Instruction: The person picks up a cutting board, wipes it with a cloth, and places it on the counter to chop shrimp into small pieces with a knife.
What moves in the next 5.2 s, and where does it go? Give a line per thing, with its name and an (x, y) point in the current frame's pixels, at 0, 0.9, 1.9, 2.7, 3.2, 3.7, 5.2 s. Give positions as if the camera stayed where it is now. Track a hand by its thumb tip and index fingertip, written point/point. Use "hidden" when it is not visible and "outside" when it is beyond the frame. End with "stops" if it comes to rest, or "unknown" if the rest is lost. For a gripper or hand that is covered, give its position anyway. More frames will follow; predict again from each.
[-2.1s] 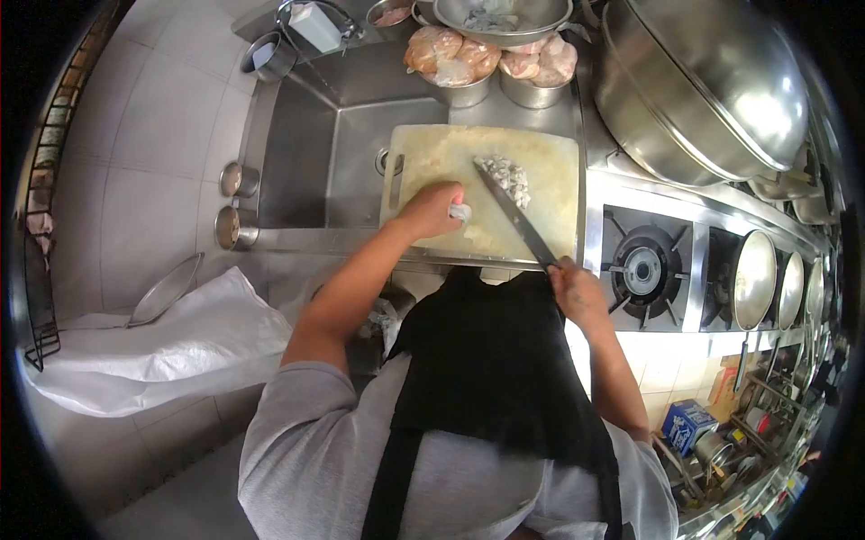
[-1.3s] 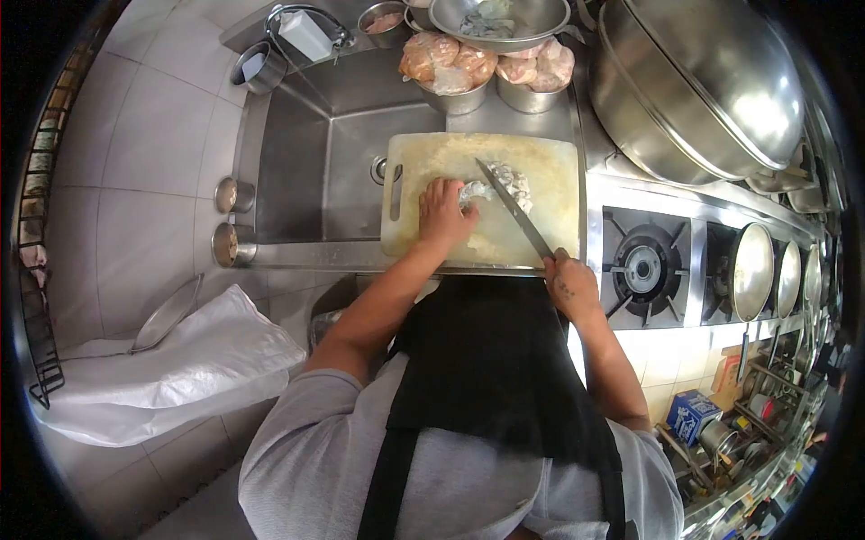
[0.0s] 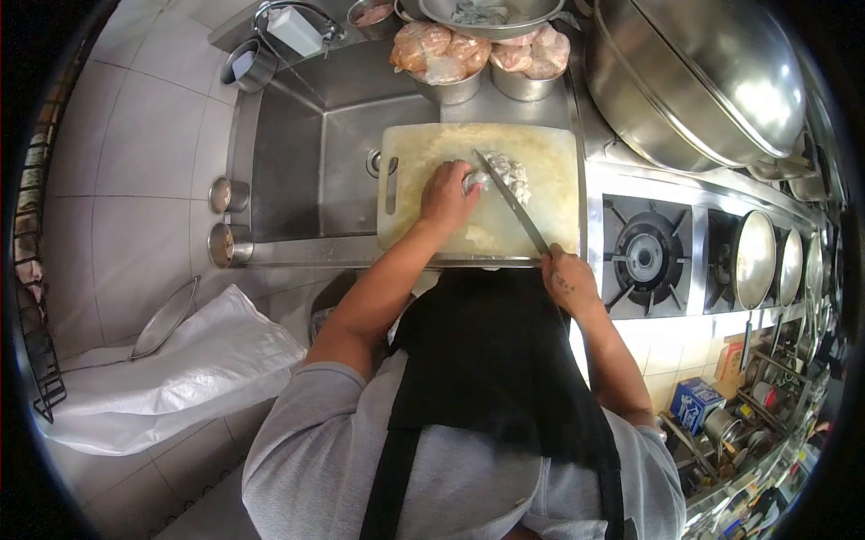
long kitchen knife with orange handle: (520, 212) (518, 212) (498, 191) (494, 194) (504, 211) (502, 199) (498, 205)
handful of raw peeled shrimp: (474, 181) (477, 182) (475, 186) (474, 190) (472, 194) (470, 195) (459, 203)
left hand: (476, 182)/(469, 171) (478, 182)/(476, 169) (477, 184)/(473, 174) (472, 189)/(471, 178) (471, 191)/(469, 181) (466, 194)/(463, 185) (460, 203)/(454, 194)
right hand: (547, 253)/(553, 256) (543, 254)/(551, 256) (529, 232)/(534, 232) (525, 231)/(532, 231) (540, 248)/(545, 245) (536, 234)/(547, 234) (531, 235)/(544, 238)

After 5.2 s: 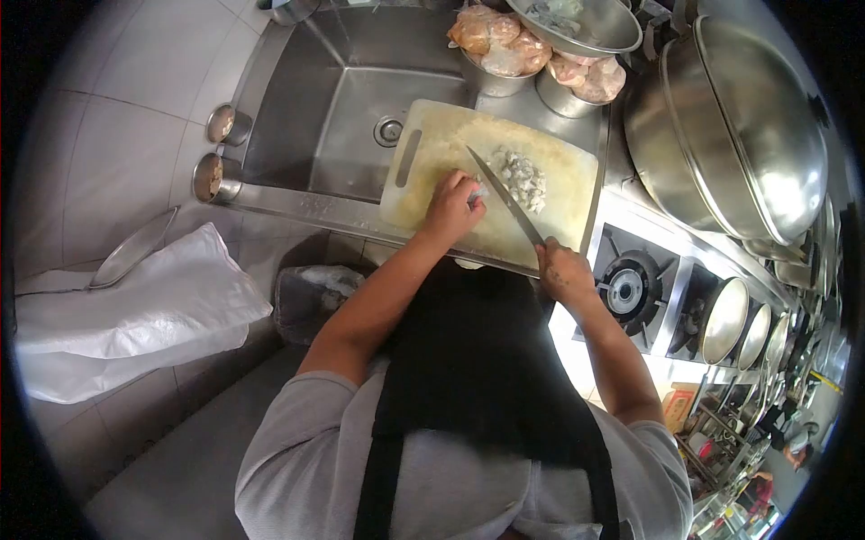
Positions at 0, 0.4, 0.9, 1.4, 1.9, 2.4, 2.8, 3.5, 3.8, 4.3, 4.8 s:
long kitchen knife with orange handle: (514, 207) (491, 202) (502, 214) (509, 209) (478, 204) (494, 228) (525, 215) (587, 255) (565, 268) (550, 248) (527, 261)
handful of raw peeled shrimp: (477, 194) (476, 199) (474, 198) (467, 202) (467, 207) (466, 210) hidden hidden hidden hidden hidden
left hand: (478, 195)/(475, 184) (476, 195)/(474, 188) (473, 199)/(469, 191) (467, 204)/(463, 197) (465, 205)/(463, 200) (464, 209)/(460, 206) (476, 206)/(476, 190) (517, 211)/(519, 179) (509, 152)/(520, 137) (572, 12)/(578, 2) (569, 6)/(576, 1)
right hand: (539, 245)/(549, 251) (524, 247)/(531, 250) (535, 252)/(545, 254) (535, 247)/(544, 248) (513, 246)/(520, 244) (524, 261)/(533, 260) (551, 250)/(563, 250) (605, 292)/(625, 278) (577, 303)/(592, 300) (570, 295)/(584, 293) (545, 310)/(561, 308)

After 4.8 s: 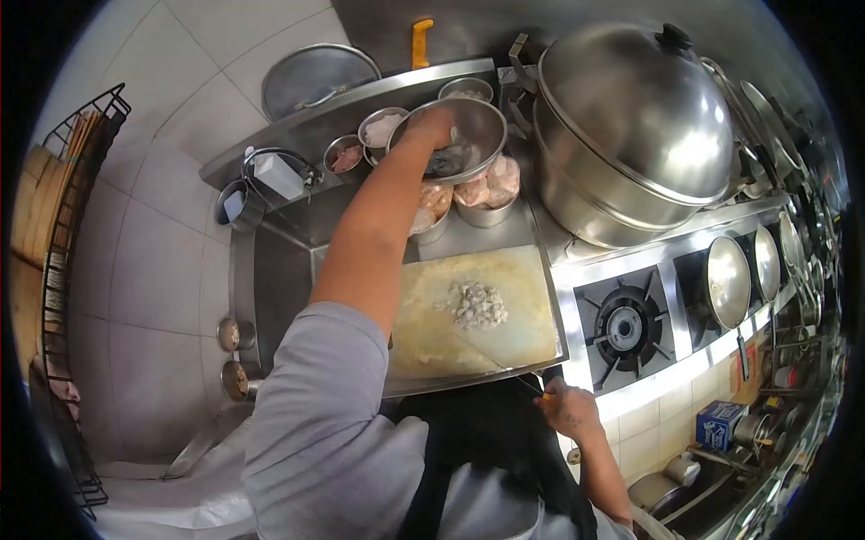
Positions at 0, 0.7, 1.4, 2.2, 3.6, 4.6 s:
long kitchen knife with orange handle: (507, 369) (486, 362) (497, 332) (496, 333) (500, 315) (510, 325)
handful of raw peeled shrimp: (451, 135) (442, 121) (427, 314) (443, 335) (450, 338) (448, 324)
left hand: (442, 132)/(446, 122) (438, 111)/(429, 112) (429, 312)/(424, 300) (419, 327)/(414, 316) (445, 342)/(449, 324) (447, 327)/(438, 316)
right hand: (538, 398)/(552, 389) (517, 382)/(527, 370) (531, 350)/(540, 348) (532, 356)/(539, 356) (529, 345)/(541, 344) (540, 354)/(551, 357)

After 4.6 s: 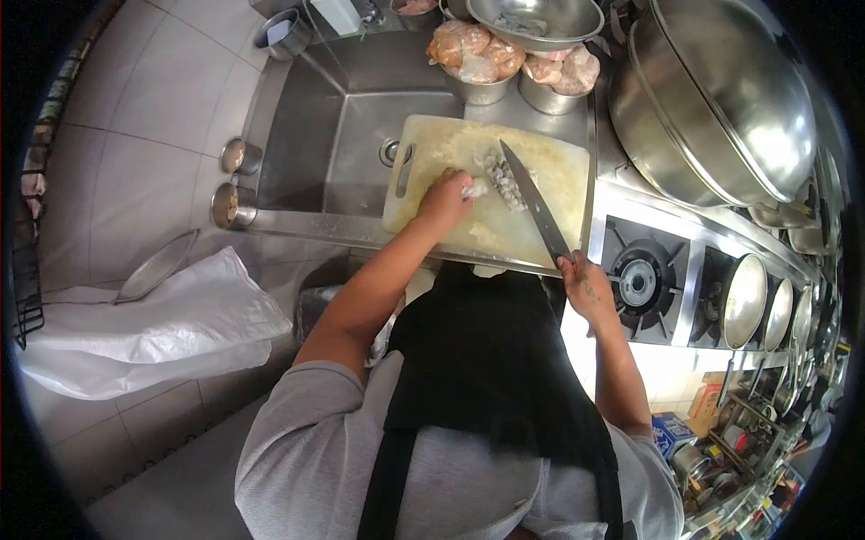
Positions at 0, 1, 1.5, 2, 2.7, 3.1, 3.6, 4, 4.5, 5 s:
long kitchen knife with orange handle: (541, 212) (498, 206) (502, 211) (498, 207) (483, 203) (493, 217) (486, 214) (509, 212) (505, 230) (500, 215)
handful of raw peeled shrimp: (474, 189) (478, 198) (479, 200) (474, 204) (473, 206) (471, 207) (465, 208) (471, 198) (470, 205) (466, 208)
left hand: (472, 192)/(467, 177) (483, 198)/(479, 188) (480, 201)/(476, 192) (475, 205)/(472, 195) (473, 206)/(469, 198) (469, 208)/(466, 197) (462, 211)/(460, 198) (468, 201)/(465, 187) (470, 207)/(466, 200) (465, 210)/(462, 204)
right hand: (563, 256)/(570, 265) (534, 255)/(535, 252) (542, 258)/(546, 255) (532, 243)/(534, 242) (514, 244)/(521, 241) (535, 256)/(539, 256) (520, 248)/(526, 246) (537, 248)/(545, 249) (540, 265)/(545, 265) (533, 254)/(538, 251)

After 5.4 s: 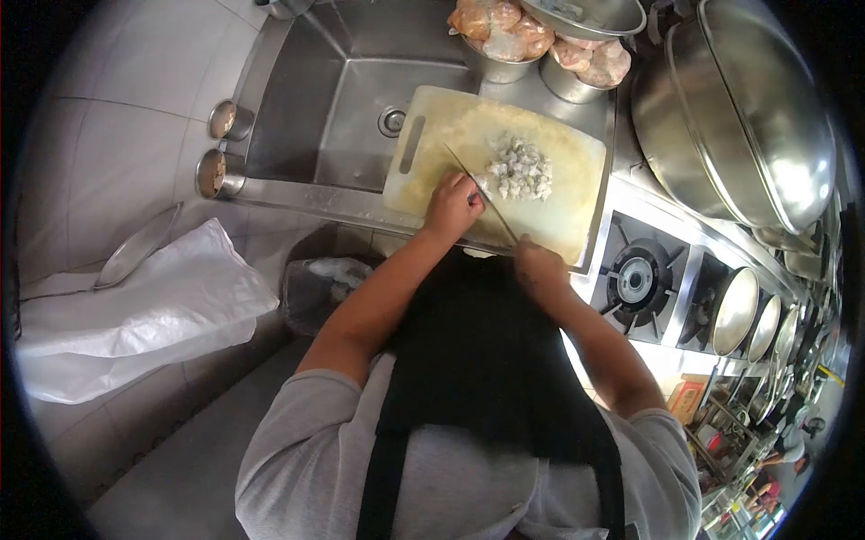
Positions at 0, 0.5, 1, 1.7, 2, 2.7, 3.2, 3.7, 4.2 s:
long kitchen knife with orange handle: (491, 204) (502, 216) (501, 209) (500, 214) (547, 199) (527, 217) (531, 222) (528, 219) (536, 209)
handful of raw peeled shrimp: hidden hidden hidden hidden hidden hidden (569, 6) outside (483, 119)
left hand: (475, 194)/(472, 189) (470, 198)/(467, 195) (469, 201)/(467, 196) (469, 199)/(468, 197) (497, 164)/(499, 154) (566, 6)/outside (559, 0)/outside outside (478, 105)/(473, 94)
right hand: (526, 254)/(529, 250) (543, 255)/(548, 253) (535, 246)/(542, 245) (530, 241)/(538, 240) (570, 243)/(576, 247) (550, 256)/(558, 260) (551, 262)/(558, 266) (552, 257)/(557, 259) (561, 250)/(565, 253)

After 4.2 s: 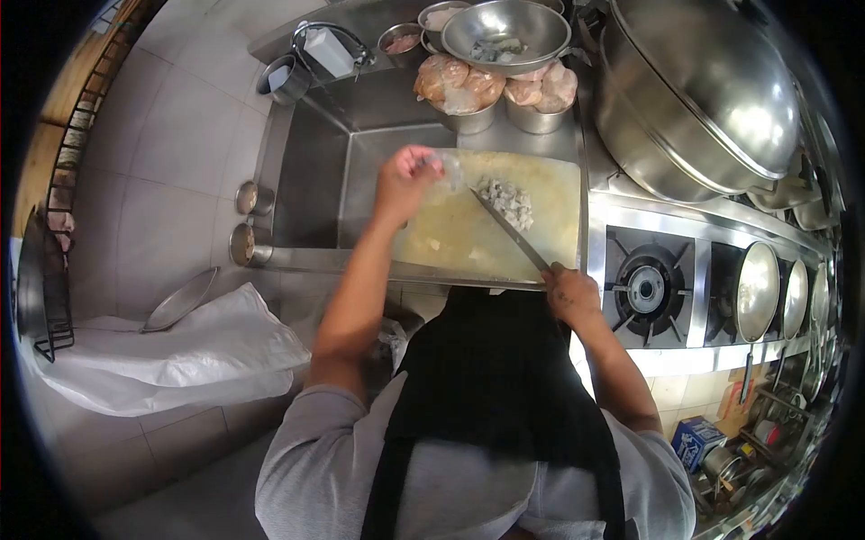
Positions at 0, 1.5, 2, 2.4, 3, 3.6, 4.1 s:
long kitchen knife with orange handle: (518, 239) (485, 265) (523, 289) (520, 244) (533, 239) (529, 244) (512, 249)
handful of raw peeled shrimp: (447, 170) (458, 230) (456, 229) (462, 221) (478, 211) (477, 219) (482, 218)
left hand: (440, 159)/(435, 151) (458, 224)/(453, 218) (449, 218)/(447, 211) (467, 231)/(460, 206) (480, 217)/(473, 202) (471, 231)/(467, 214) (479, 225)/(478, 214)
right hand: (547, 271)/(554, 273) (502, 277)/(510, 290) (554, 300)/(563, 303) (553, 278)/(563, 285) (559, 267)/(570, 276) (557, 289)/(564, 290) (548, 292)/(550, 287)

